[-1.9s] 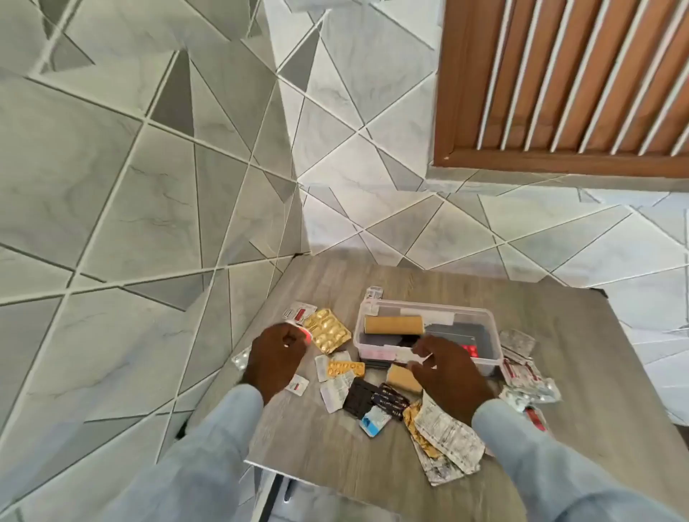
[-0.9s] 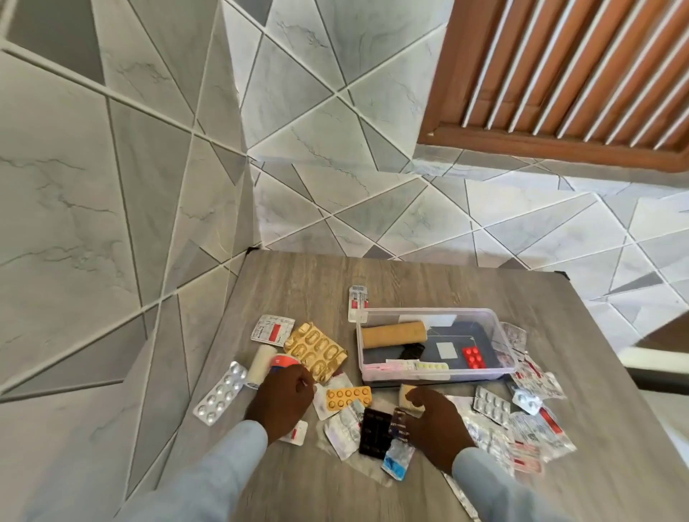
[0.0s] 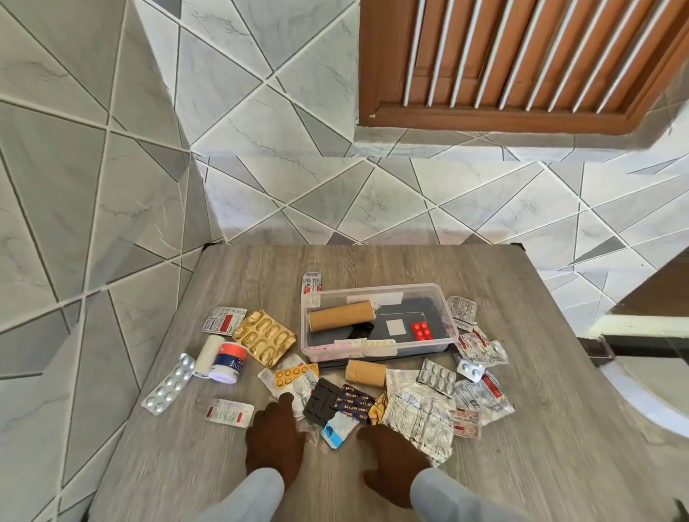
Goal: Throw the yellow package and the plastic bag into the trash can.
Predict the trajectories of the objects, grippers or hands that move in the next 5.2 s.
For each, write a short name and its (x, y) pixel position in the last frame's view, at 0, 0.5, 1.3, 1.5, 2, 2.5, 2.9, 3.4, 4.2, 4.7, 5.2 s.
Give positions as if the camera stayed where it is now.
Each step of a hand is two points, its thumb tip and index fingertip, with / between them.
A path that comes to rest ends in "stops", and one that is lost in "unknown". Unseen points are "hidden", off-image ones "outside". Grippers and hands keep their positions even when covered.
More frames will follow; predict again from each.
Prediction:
yellow package: hidden hidden hidden hidden hidden (354, 356) (434, 360) (634, 406) outside (644, 381) (608, 382)
clear plastic bag: (309, 430) (306, 412) (249, 413) (242, 409) (226, 393) (252, 334) (413, 356) outside outside outside (665, 323)
small orange blister pack: (296, 373) (291, 370) (277, 366) stops
white square medicine packet: (303, 393) (312, 381) (319, 381) (316, 371) (319, 368) (320, 384) stops
left hand: (306, 429)/(293, 395) (294, 392)/(287, 369) (219, 380)/(227, 367) (217, 377)/(224, 364) (207, 364)/(216, 352) (232, 346)/(244, 326) (383, 351)/(413, 338) outside outside outside (652, 333)/(660, 325)
right hand: (359, 467)/(357, 426) (361, 453)/(367, 410) (312, 422)/(308, 406) (304, 437)/(304, 408) (294, 389)/(297, 385) (329, 346)/(329, 338) (456, 363)/(458, 355) outside outside outside (677, 336)/(675, 332)

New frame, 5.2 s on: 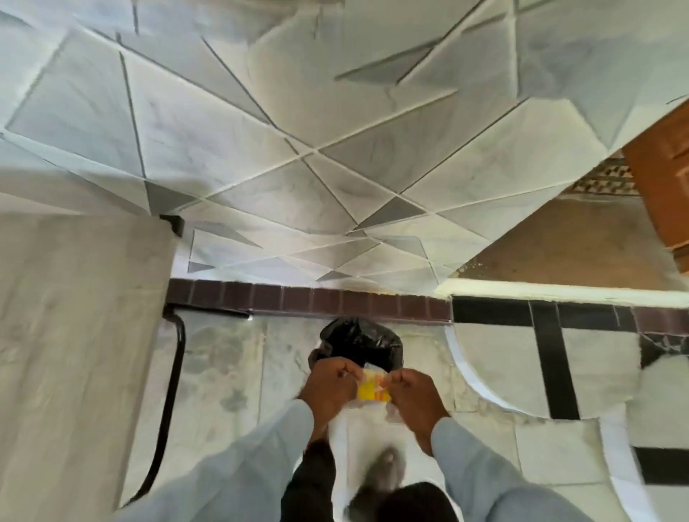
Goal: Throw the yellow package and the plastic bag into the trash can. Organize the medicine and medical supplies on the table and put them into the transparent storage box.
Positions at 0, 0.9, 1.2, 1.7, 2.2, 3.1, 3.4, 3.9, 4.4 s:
yellow package: (372, 389) (346, 371) (346, 371) (346, 371) (346, 371) hidden hidden hidden hidden
clear plastic bag: (372, 379) (363, 355) hidden hidden hidden hidden hidden hidden hidden
left hand: (352, 388)/(364, 380) (338, 360)/(338, 354) (331, 356)/(335, 348) (312, 309)/(323, 304) outside unknown
right hand: (393, 393)/(383, 392) (363, 368)/(359, 365) (358, 363)/(357, 357) (334, 318)/(330, 307) outside unknown

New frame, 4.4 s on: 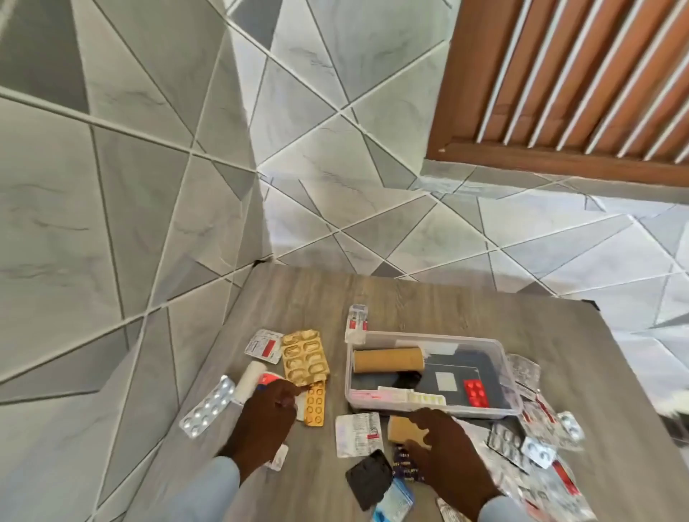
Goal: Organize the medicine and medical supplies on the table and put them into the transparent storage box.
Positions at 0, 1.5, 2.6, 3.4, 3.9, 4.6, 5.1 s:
white gauze roll: (249, 382) (247, 381) (364, 366) (370, 382) hidden hidden hidden
tape roll with red and blue label: (269, 381) (265, 393) (410, 362) (388, 381) (385, 380) (385, 381) (391, 381)
short tan bandage roll: (406, 430) (406, 430) (406, 430) (406, 430) (406, 430) (410, 432) (398, 443)
left hand: (288, 404)/(304, 395) (233, 397)/(238, 366) (357, 387)/(372, 336) (372, 393)/(380, 355) (367, 404)/(367, 367) (381, 401)/(373, 360) (405, 396)/(391, 375)
right hand: (406, 447)/(407, 420) (260, 410)/(278, 363) (409, 382)/(415, 337) (397, 396)/(394, 355) (400, 388)/(392, 369) (422, 444)/(427, 410) (414, 456)/(416, 423)

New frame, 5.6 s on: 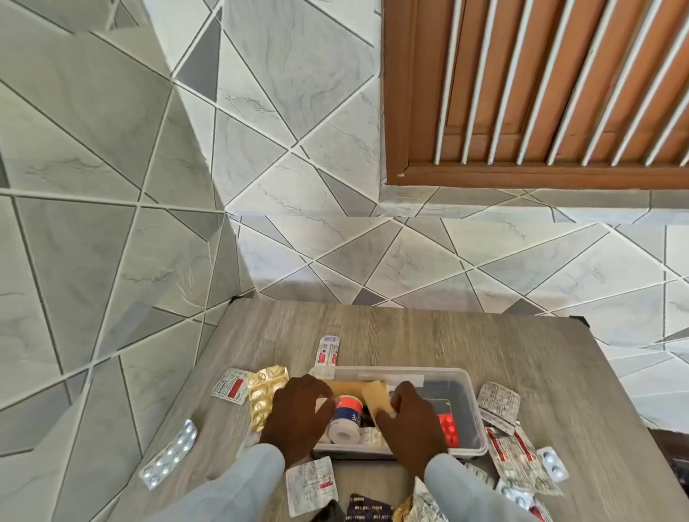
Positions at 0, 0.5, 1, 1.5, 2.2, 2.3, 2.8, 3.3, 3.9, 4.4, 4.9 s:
short tan bandage roll: (377, 399) (370, 422) stops
small white strip with red band: hidden (202, 495) (210, 503) (216, 509) (280, 512) (285, 513) (286, 492) (410, 413) stops
dark blister packs: (357, 510) (357, 510) (357, 510) outside (322, 521) (323, 518) (317, 479) (435, 424) stops
stack of large silver medicine strips: (438, 519) (438, 519) (438, 519) (438, 519) (438, 519) (438, 519) (438, 519) (438, 519) (438, 519) outside outside
left hand: (333, 394)/(333, 391) (316, 403)/(317, 402) (254, 458)/(264, 440) outside/(226, 474) (264, 515)/(272, 500) (272, 513)/(276, 500) (275, 514)/(282, 495) (383, 398)/(382, 387) outside/(347, 519) outside outside
right hand: (376, 408)/(391, 406) (378, 423)/(376, 416) (340, 448)/(338, 432) outside/(325, 505) outside/(331, 497) outside/(333, 500) (317, 489)/(317, 466) (442, 400)/(448, 387) outside/(446, 480) outside/(450, 502) outside/(464, 484)

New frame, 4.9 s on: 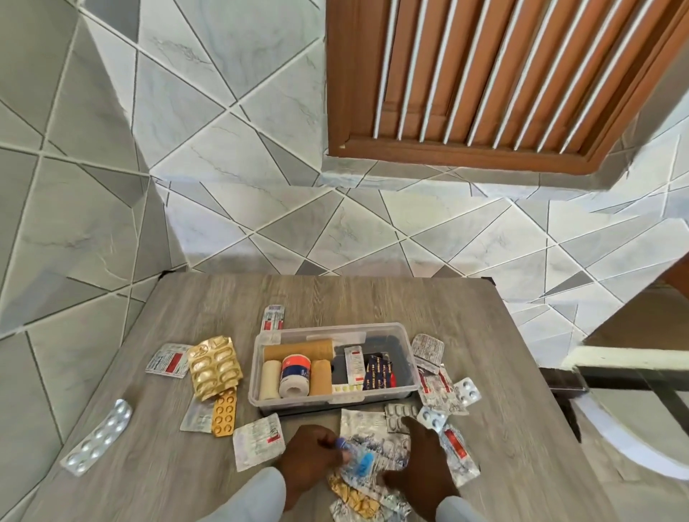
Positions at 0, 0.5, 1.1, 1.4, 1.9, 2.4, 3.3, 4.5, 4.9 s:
blue and white medicine packet: (358, 460) (372, 451) (354, 373) (355, 365) (363, 360) (374, 348) stops
stack of large silver medicine strips: (377, 452) (380, 456) (360, 377) (361, 368) (365, 365) (369, 369) (369, 369) hidden hidden
crinkled gold blister pack: (354, 496) (354, 496) (354, 496) (354, 496) (354, 496) (354, 496) (397, 462) (364, 377) (356, 344)
large silver strip with red edges: (456, 452) (456, 452) hidden hidden hidden hidden (437, 459) (368, 343) (357, 371)
left hand: (349, 457)/(341, 457) (371, 444)/(357, 432) (346, 374)/(343, 345) (349, 362)/(346, 349) (358, 366)/(355, 356) (364, 389)/(360, 390) (396, 507)/(372, 430) (356, 371)/(344, 344) (332, 355)/(325, 353)
right hand: (376, 477)/(401, 416) (392, 452)/(394, 414) (379, 353)/(383, 339) (380, 372)/(381, 357) (367, 366)/(381, 375) (410, 394)/(413, 386) (431, 466)/(458, 453) (396, 336)/(401, 343) (381, 356)/(387, 335)

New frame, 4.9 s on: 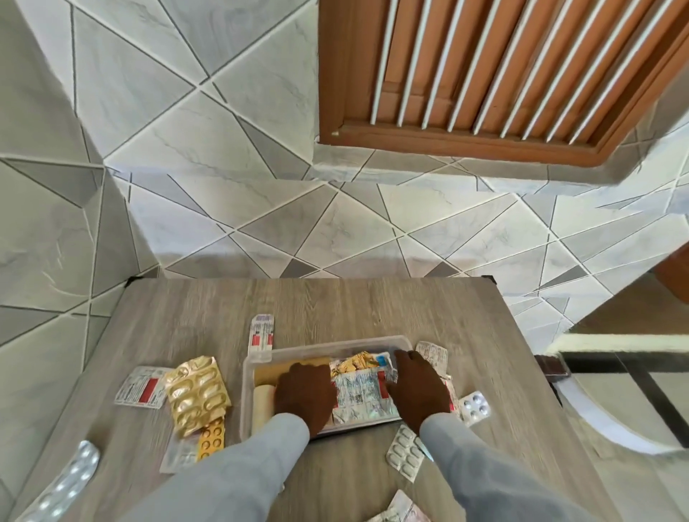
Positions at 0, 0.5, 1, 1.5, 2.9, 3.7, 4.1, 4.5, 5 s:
silver printed medicine strip: (385, 517) (385, 517) outside (343, 393) (350, 392) (350, 392) (350, 392) (350, 392) hidden
pink medicine strip: (407, 508) outside (401, 511) (403, 396) (377, 386) (377, 386) (377, 386) (377, 386) hidden
silver blister of oval tablets: (406, 452) (406, 452) (406, 452) (406, 452) (422, 437) (448, 487) (448, 511) (422, 485) (368, 502)
bunch of red-striped and silver blister packs: (455, 403) (455, 403) (455, 403) (455, 403) (450, 407) (505, 393) (492, 383) (453, 359) (361, 382)
left hand: (333, 378)/(324, 374) (388, 512)/(371, 484) outside (336, 414)/(336, 413) (454, 437)/(413, 413) (466, 476)/(435, 439) (463, 485)/(443, 462) (430, 486)/(421, 463) (362, 518)/(375, 460)
right hand: (387, 378)/(392, 353) (416, 519)/(426, 469) outside/(426, 517) (426, 391)/(422, 392) (452, 419)/(470, 401) (514, 403)/(503, 393) (497, 394)/(485, 381) (454, 374)/(452, 357) (377, 390)/(384, 374)

